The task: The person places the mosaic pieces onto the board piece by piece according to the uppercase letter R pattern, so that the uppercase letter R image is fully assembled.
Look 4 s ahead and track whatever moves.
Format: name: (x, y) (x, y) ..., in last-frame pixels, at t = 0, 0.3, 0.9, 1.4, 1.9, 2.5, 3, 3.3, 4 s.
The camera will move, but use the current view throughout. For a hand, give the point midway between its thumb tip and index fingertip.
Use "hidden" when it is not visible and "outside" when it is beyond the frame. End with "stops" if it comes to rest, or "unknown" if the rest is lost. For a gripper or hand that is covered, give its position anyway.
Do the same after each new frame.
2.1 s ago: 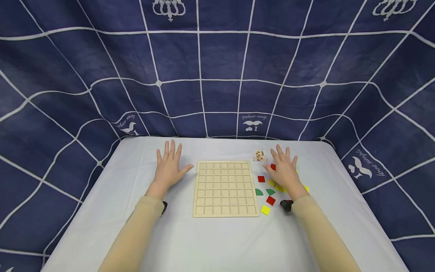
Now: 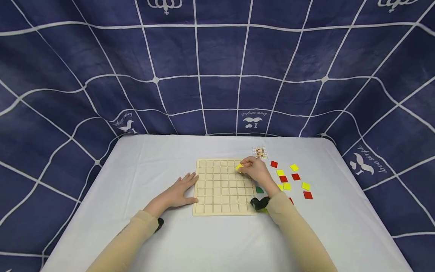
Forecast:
yellow square tile: (239, 167) (220, 168) (216, 170) stops
red square tile: (261, 177) (261, 177) (261, 177) (261, 177) (261, 176) (260, 176) (234, 166) (227, 166) (224, 169)
right hand: (238, 169) (219, 168) (214, 171) (227, 166) unknown

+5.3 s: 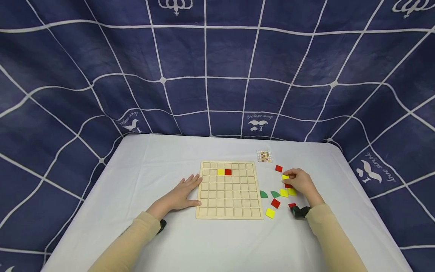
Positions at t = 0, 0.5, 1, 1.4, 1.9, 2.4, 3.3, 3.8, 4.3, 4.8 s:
yellow square tile: (285, 178) (284, 178) (261, 167) (241, 169) (236, 172) stops
green quarter-circle tile: (264, 195) (264, 195) (264, 195) (264, 195) (264, 195) (264, 195) (263, 193) (263, 193) (262, 182) (247, 170)
right hand: (283, 181) (282, 181) (261, 170) (239, 170) (234, 172) (238, 170) (259, 196) (260, 197) (258, 185) (244, 172)

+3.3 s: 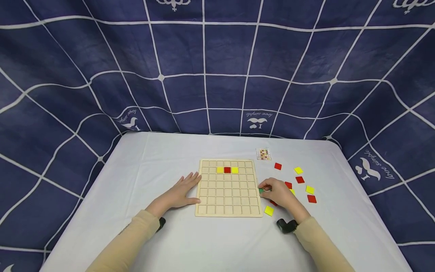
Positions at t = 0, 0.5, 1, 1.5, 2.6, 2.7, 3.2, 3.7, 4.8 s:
green quarter-circle tile: (262, 191) (262, 191) (261, 180) (246, 168) (242, 170) stops
red square tile: (278, 166) (278, 166) (278, 166) (278, 166) (278, 166) (278, 166) (278, 166) (276, 167) (243, 176)
right hand: (258, 194) (259, 195) (257, 183) (244, 170) (252, 166) (260, 164) (278, 167) (276, 170) (242, 177)

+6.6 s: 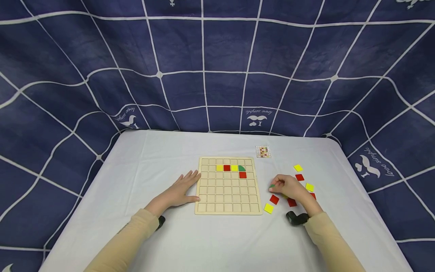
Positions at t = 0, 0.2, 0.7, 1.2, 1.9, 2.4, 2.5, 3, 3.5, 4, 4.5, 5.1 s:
green quarter-circle tile: (273, 186) (265, 181) (245, 181) stops
yellow square tile: (268, 208) (268, 208) (268, 208) (268, 208) (268, 208) (268, 208) (268, 208) (268, 208) (268, 208) (268, 207) (268, 207) (252, 187)
right hand: (270, 191) (264, 184) (245, 181) (242, 184) (235, 184) (237, 185) (237, 185) (239, 184) (253, 184) (267, 208) (265, 213) (251, 188)

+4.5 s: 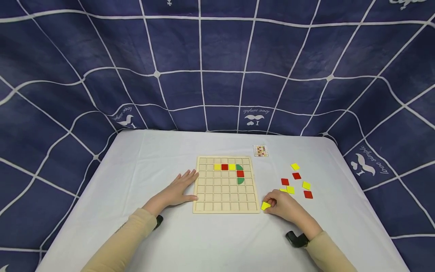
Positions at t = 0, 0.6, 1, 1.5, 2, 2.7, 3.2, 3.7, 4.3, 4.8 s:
yellow square tile: (266, 206) (250, 186) (236, 180) (233, 181) stops
red square tile: (272, 198) (272, 198) (272, 198) (272, 198) (272, 198) (272, 198) (271, 194) (269, 191) (245, 175) (227, 178)
right hand: (263, 211) (249, 187) (234, 180) (230, 181) (233, 178) (264, 192) (267, 198) (264, 195) (241, 177) (224, 179)

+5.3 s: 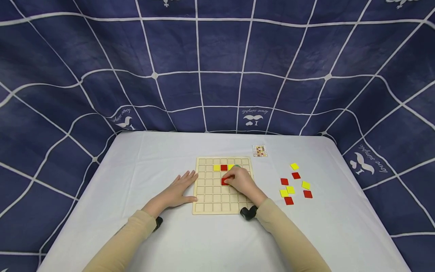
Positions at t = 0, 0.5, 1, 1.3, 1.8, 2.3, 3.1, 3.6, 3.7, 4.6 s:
yellow square tile: (290, 190) (290, 190) (290, 190) (290, 190) (291, 189) (287, 188) (239, 177) (218, 179) stops
right hand: (221, 182) (227, 178) (270, 175) (287, 185) (290, 192) (286, 191) (237, 178) (216, 180) (215, 180) (223, 176)

